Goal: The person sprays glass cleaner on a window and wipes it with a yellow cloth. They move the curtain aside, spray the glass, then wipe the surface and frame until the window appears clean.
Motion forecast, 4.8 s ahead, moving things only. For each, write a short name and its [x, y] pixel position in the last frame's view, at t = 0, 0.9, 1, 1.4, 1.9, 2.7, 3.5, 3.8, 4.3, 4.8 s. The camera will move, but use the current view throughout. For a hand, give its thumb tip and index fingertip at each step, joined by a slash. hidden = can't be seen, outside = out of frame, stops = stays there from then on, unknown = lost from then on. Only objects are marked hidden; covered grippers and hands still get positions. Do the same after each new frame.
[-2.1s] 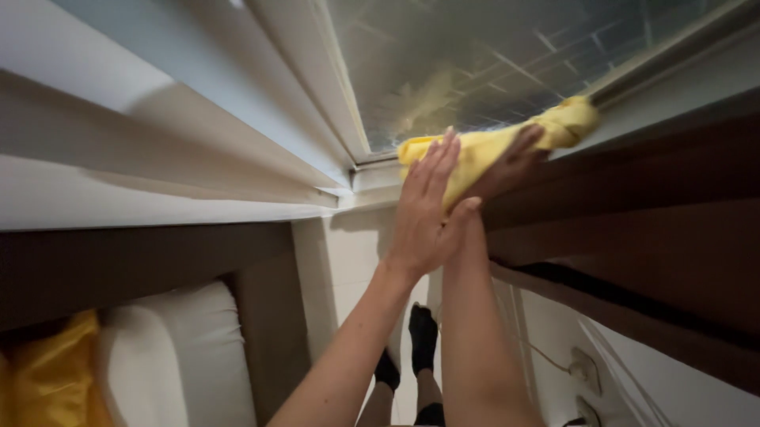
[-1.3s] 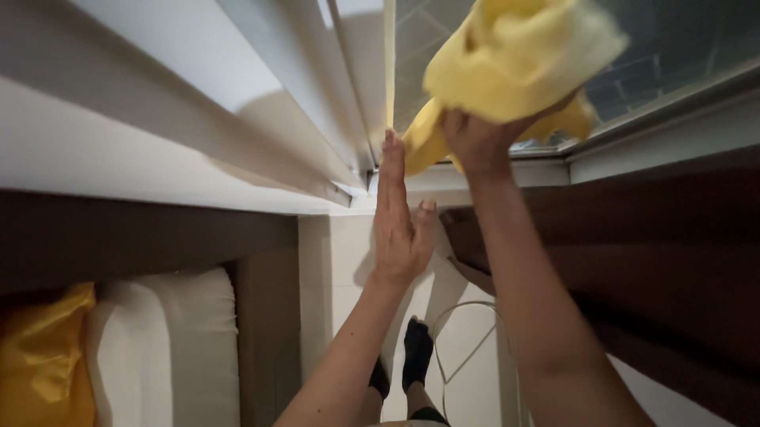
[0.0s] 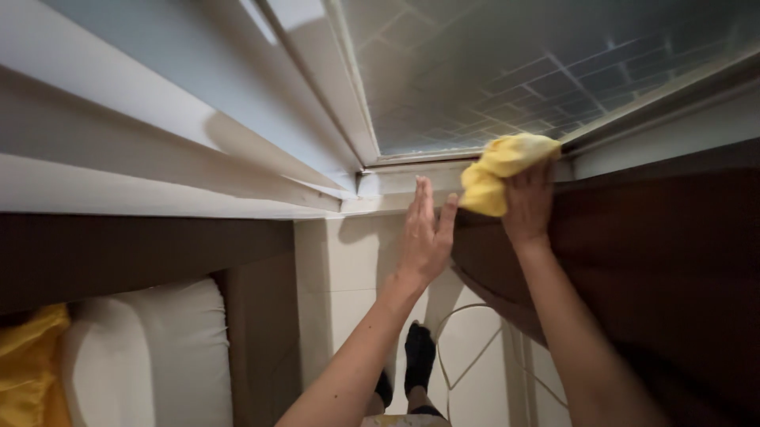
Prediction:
yellow cloth: [501, 168] [434, 169] [416, 171] [397, 182] [451, 202] [619, 90] [482, 157] [582, 174] [625, 104] [510, 177]
left hand: [454, 199]/[424, 178] [424, 195]/[399, 174] [413, 194]/[388, 174] [398, 210]/[384, 184] [444, 200]/[430, 180] [485, 166]/[471, 113] [472, 182]/[448, 141] [478, 189]/[456, 142] [484, 178]/[461, 129] [457, 179]/[434, 135]
right hand: [493, 175]/[500, 156] [457, 152]/[472, 153] [434, 154]/[450, 156] [419, 164]/[411, 162] [473, 173]/[467, 165] [590, 84]/[679, 97] [510, 142]/[533, 137] [637, 165]/[676, 162] [615, 107]/[664, 88] [549, 156]/[556, 145]

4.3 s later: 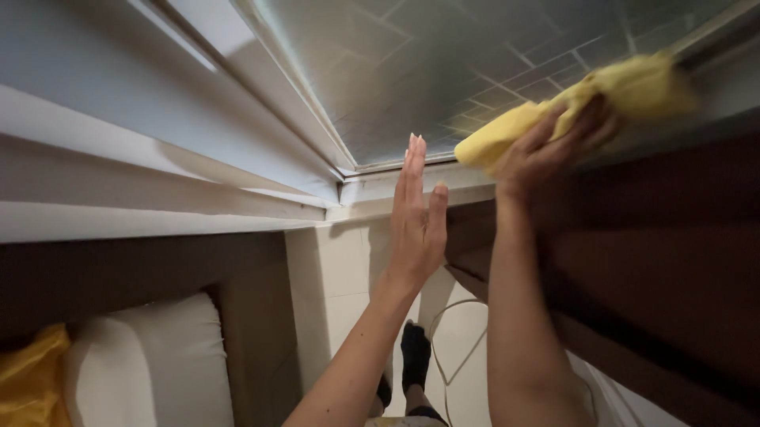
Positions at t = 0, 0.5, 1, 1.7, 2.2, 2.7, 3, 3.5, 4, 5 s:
yellow cloth: [568, 109] [478, 179] [392, 46] [392, 169] [450, 175] [471, 167] [462, 178] [483, 181] [402, 189] [365, 212]
left hand: [439, 184]/[419, 141] [418, 186]/[397, 147] [344, 234]/[310, 191] [371, 224]/[329, 185] [413, 209]/[383, 173] [422, 197]/[383, 161] [409, 209]/[371, 179] [377, 225]/[340, 192] [378, 213]/[347, 179] [386, 229]/[370, 204]
right hand: [559, 112]/[600, 94] [510, 158]/[518, 148] [328, 112]/[342, 70] [385, 193]/[372, 167] [458, 179]/[462, 166] [480, 167]/[492, 154] [479, 184]/[488, 166] [491, 179]/[510, 164] [390, 199]/[402, 194] [375, 213]/[365, 209]

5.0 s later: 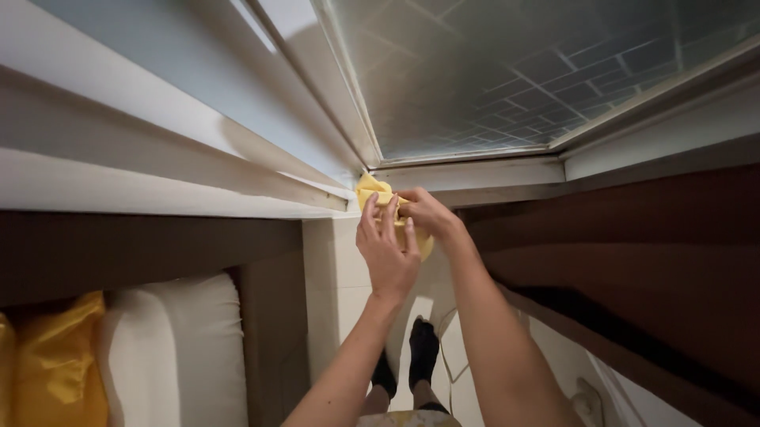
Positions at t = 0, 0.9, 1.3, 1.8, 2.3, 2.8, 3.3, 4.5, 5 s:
yellow cloth: [385, 204] [458, 180] [538, 181] [541, 197] [504, 216] [440, 226] [349, 215] [555, 211] [544, 218]
left hand: [406, 221]/[392, 196] [430, 220]/[417, 185] [426, 236]/[411, 192] [416, 234]/[400, 188] [414, 230]/[399, 183] [405, 195]/[387, 168] [389, 207]/[371, 184] [408, 225]/[397, 187] [407, 229]/[399, 187]
right hand: [393, 206]/[383, 202] [451, 187]/[461, 178] [546, 169]/[558, 172] [557, 189]/[570, 181] [522, 193]/[525, 196] [421, 203]/[433, 206] [372, 218]/[373, 202] [567, 195]/[576, 193] [540, 196]/[555, 199]

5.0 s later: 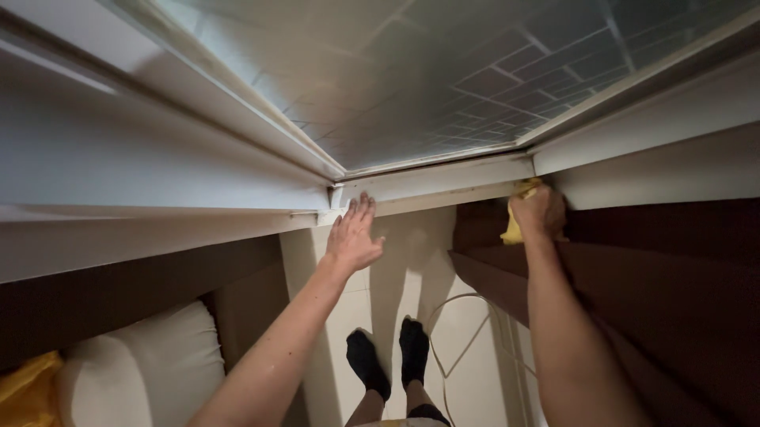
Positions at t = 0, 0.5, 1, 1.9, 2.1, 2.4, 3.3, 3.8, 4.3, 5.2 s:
yellow cloth: [520, 213] [467, 230] [484, 215] [379, 274] [451, 227] [419, 236] [379, 234] [388, 295] [407, 278] [397, 352]
left hand: [382, 240]/[370, 196] [378, 243]/[370, 196] [377, 242]/[371, 196] [381, 214]/[364, 182] [376, 209]/[356, 180] [354, 182]/[348, 171] [360, 182]/[360, 177] [372, 253]/[348, 235] [401, 288]/[384, 258] [336, 360]/[306, 299]
right hand: [515, 192]/[530, 193] [467, 211]/[477, 198] [478, 196]/[492, 199] [386, 244]/[392, 234] [452, 214]/[461, 207] [422, 211]/[437, 208] [329, 244]/[330, 223] [423, 266]/[395, 259] [459, 258]/[436, 241] [522, 292]/[470, 301]

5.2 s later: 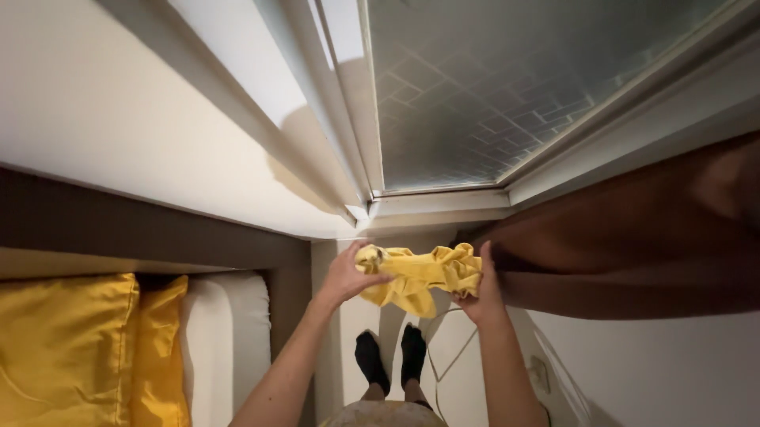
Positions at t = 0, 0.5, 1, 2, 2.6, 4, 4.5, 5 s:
yellow cloth: [418, 274] [395, 272] [391, 281] [387, 269] [424, 285] [405, 302] [355, 291] [344, 300]
left hand: [387, 269]/[369, 243] [346, 260]/[346, 279] [352, 269]/[358, 267] [313, 254]/[331, 240] [304, 279]/[290, 252] [229, 267]/[233, 260] [114, 255]/[125, 243] [70, 278]/[33, 243]
right hand: [486, 244]/[459, 254] [473, 254]/[460, 253] [495, 230]/[464, 226] [491, 225]/[490, 211] [592, 212]/[596, 181] [588, 216]/[599, 178] [597, 211]/[597, 175] [592, 184]/[579, 160]

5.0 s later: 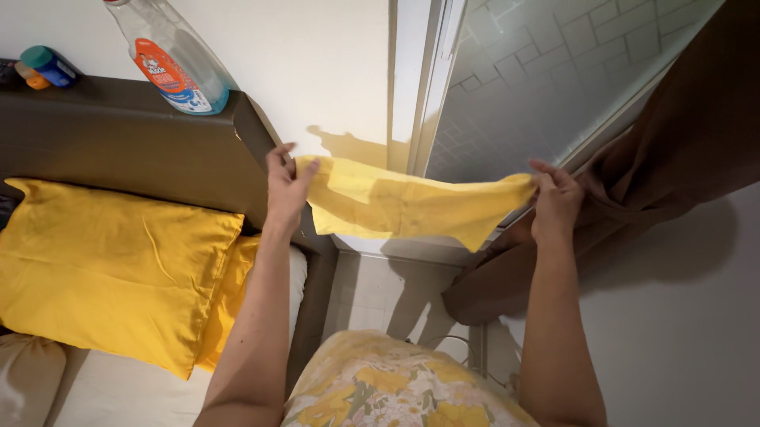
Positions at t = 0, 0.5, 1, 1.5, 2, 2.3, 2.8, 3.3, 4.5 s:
yellow cloth: [412, 206] [407, 220] [404, 221] [405, 205] [431, 203] [443, 202] [441, 200] [434, 213] [468, 219]
left hand: [310, 163]/[295, 148] [324, 184]/[327, 143] [318, 175]/[319, 149] [303, 169]/[303, 163] [357, 163]/[353, 168] [422, 169]/[418, 174] [426, 177]/[437, 168] [410, 181]/[415, 168] [449, 220]/[451, 186]
right hand: [534, 176]/[530, 165] [477, 220]/[485, 229] [498, 210]/[485, 205] [503, 185]/[509, 179] [507, 159]/[506, 161] [473, 168]/[469, 168] [515, 172]/[507, 165] [467, 235]/[461, 199] [481, 189]/[479, 173]

